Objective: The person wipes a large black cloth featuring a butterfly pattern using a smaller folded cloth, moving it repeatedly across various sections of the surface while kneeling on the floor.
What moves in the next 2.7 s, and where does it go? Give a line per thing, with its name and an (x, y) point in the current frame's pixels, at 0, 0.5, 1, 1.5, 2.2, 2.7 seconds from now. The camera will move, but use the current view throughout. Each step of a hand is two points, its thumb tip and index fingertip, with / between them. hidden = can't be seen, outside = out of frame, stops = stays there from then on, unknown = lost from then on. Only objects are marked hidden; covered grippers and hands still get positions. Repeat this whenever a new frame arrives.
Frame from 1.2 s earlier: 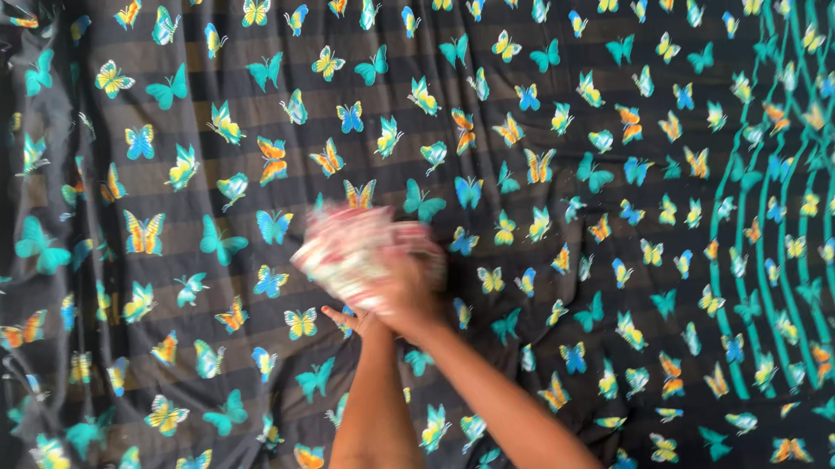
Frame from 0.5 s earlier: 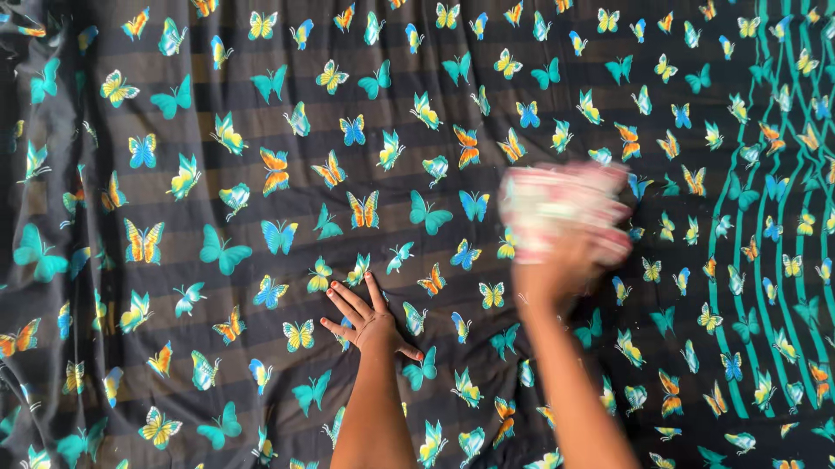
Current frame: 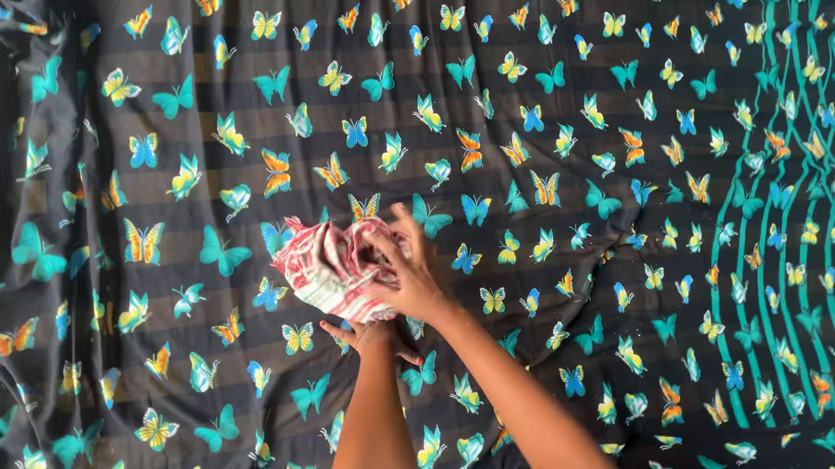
red and white folded cloth: (339, 267) (375, 236) (408, 222) (525, 165) (438, 252) (515, 247)
left hand: (417, 360)/(377, 288) (422, 368)/(368, 285) (422, 368)/(369, 285) (425, 365)/(360, 276) stops
right hand: (368, 297)/(362, 239) (389, 238)/(400, 219) (420, 263)/(427, 233) (529, 184)/(567, 162) (455, 270)/(472, 247) (509, 279)/(540, 266)

